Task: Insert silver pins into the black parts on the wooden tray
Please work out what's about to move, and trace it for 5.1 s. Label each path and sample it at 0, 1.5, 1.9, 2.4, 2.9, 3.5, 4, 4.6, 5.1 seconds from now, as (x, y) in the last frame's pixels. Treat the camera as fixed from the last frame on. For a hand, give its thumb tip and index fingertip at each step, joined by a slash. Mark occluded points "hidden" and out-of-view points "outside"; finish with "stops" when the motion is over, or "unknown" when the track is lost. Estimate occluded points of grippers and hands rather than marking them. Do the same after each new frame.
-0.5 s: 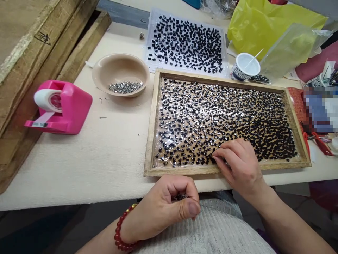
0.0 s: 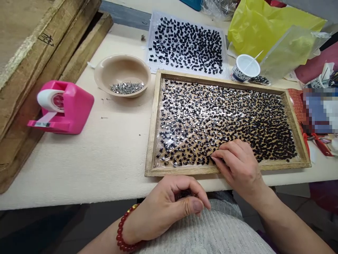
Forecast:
bunch of silver pins: (184, 194) (192, 204) (189, 195) (187, 189) (181, 195) (184, 194) (187, 196) (183, 196) (180, 196)
silver pin: hidden hidden (212, 200) (218, 163) (210, 160) (209, 160) hidden hidden hidden
silver pin: hidden hidden hidden hidden hidden hidden (208, 209) (207, 164) (206, 162)
left hand: (209, 204)/(210, 213) (228, 250)/(197, 222) (216, 200)/(205, 207) (207, 190)/(211, 201) (205, 195)/(195, 209) (206, 199)/(198, 203) (218, 215)/(203, 207) (202, 196)/(209, 203) (206, 223)/(202, 225)
right hand: (216, 156)/(215, 157) (209, 219)/(205, 215) (214, 197)/(214, 199) (222, 167)/(222, 169) (215, 158)/(214, 162) (215, 160)/(214, 161) (213, 205)/(211, 208) (212, 162)/(211, 165) (209, 160)/(209, 165)

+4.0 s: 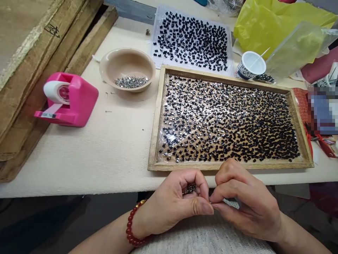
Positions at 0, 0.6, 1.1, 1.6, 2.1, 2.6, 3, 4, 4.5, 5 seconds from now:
bunch of silver pins: (190, 190) (185, 190) (183, 189) (179, 189) (194, 190) (192, 179) (188, 191) (189, 191) (189, 192) (199, 190)
silver pin: (211, 203) (209, 160) (208, 158) hidden hidden hidden hidden hidden hidden hidden
silver pin: hidden hidden hidden hidden (213, 202) (217, 159) (213, 159) (212, 158) hidden hidden
left hand: (221, 209)/(205, 201) (204, 190)/(211, 198) (209, 216)/(204, 218) (210, 209)/(195, 203) (224, 219)/(204, 203) (203, 178)/(209, 185) (210, 195)/(205, 207) (207, 190)/(195, 211) (212, 197)/(203, 202) (229, 209)/(213, 202)
right hand: (215, 199)/(213, 202) (214, 159)/(213, 162) (211, 156)/(211, 161) (212, 192)/(213, 185) (215, 202)/(215, 203) (222, 160)/(222, 161) (217, 157)/(217, 161) (217, 156)/(216, 160) (220, 164)/(219, 164) (223, 200)/(223, 204)

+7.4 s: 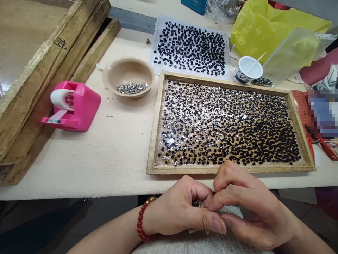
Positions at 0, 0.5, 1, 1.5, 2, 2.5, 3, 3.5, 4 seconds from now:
bunch of silver pins: (198, 204) (197, 195) (197, 193) (196, 191) (196, 189) (204, 174) (207, 176) (205, 177) (203, 178)
silver pin: hidden (220, 205) (219, 149) (216, 149) (216, 150) hidden hidden hidden hidden
left hand: (231, 231)/(207, 227) (231, 210)/(209, 213) (212, 184)/(219, 199) (210, 189)/(210, 204) (210, 193)/(210, 201) (203, 156)/(216, 172) (205, 158)/(220, 160) (216, 168)/(226, 178) (221, 173)/(228, 182)
right hand: (223, 219)/(212, 213) (224, 205)/(221, 207) (223, 150)/(223, 151) (221, 149)/(221, 150) (220, 150)/(220, 149) (212, 195)/(203, 187) (216, 183)/(211, 185) (220, 182)/(218, 185) (221, 188)/(222, 188)

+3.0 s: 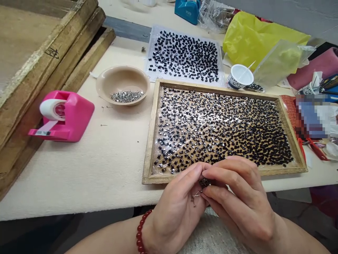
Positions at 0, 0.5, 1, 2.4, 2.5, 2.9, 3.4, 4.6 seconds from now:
bunch of silver pins: (204, 184) (202, 185) (200, 187) (201, 191) (202, 193) (202, 196) (205, 198) (203, 182)
silver pin: hidden hidden hidden (221, 197) (219, 198) (223, 207) (222, 149) hidden
left hand: (202, 166)/(217, 167) (212, 177)/(222, 186) (217, 182)/(225, 190) (229, 203)/(214, 194) (229, 204)/(213, 191) (231, 211)/(213, 195) (208, 180)/(220, 190) (203, 164)/(214, 182)
right hand: (213, 191)/(208, 193) (217, 191)/(215, 194) (217, 198)/(219, 196) (227, 200)/(222, 195) (225, 201)/(220, 198) (227, 210)/(225, 209) (226, 151)/(226, 152) (220, 193)/(213, 188)

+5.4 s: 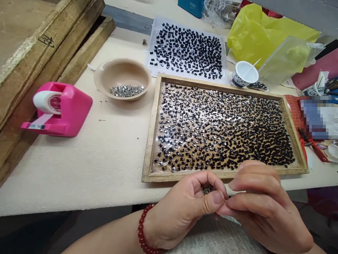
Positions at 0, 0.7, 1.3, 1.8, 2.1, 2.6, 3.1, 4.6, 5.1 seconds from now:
bunch of silver pins: (207, 189) (202, 196) hidden hidden hidden (212, 187) (209, 186) (208, 192) (206, 192)
silver pin: hidden (223, 207) (217, 159) (216, 160) (216, 161) hidden hidden hidden hidden
silver pin: hidden hidden hidden hidden hidden hidden hidden (229, 202) (220, 154)
left hand: (228, 195)/(224, 196) (232, 209)/(214, 200) (217, 185)/(227, 201) (218, 187)/(227, 214) (216, 187)/(230, 198) (207, 165)/(223, 182) (207, 168)/(224, 175) (235, 203)/(224, 202) (219, 185)/(224, 206)
right hand: (227, 201)/(231, 207) (226, 208)/(222, 207) (221, 160)/(221, 162) (220, 160)/(221, 163) (220, 161)/(220, 161) (217, 202)/(208, 202) (223, 192)/(215, 197) (237, 198)/(237, 204) (225, 155)/(223, 154)

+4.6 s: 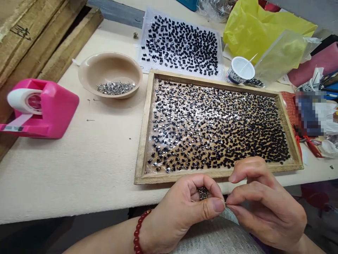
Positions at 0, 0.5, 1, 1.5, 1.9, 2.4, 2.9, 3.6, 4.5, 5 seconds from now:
bunch of silver pins: (203, 193) (201, 193) (198, 193) (196, 193) (199, 194) hidden hidden (194, 201) (194, 198) hidden
silver pin: (225, 203) (217, 153) (215, 153) hidden hidden hidden hidden hidden hidden hidden
silver pin: hidden hidden hidden hidden (217, 205) (225, 151) (219, 150) hidden hidden hidden
silver pin: hidden hidden hidden hidden hidden hidden hidden hidden (218, 205) (222, 142)
left hand: (231, 205)/(220, 203) (215, 186)/(220, 207) (213, 188)/(226, 196) (225, 206)/(211, 207) (226, 214)/(205, 205) (212, 182)/(223, 186) (214, 186)/(223, 203) (226, 215)/(208, 216) (229, 208)/(210, 213) (208, 180)/(213, 185)
right hand: (233, 198)/(233, 205) (221, 154)/(219, 152) (220, 154)/(219, 153) (226, 192)/(226, 187) (221, 205)/(218, 206) (228, 154)/(228, 154) (222, 151)/(223, 153) (225, 160)/(225, 157) (222, 208)/(222, 209) (224, 142)/(225, 143)

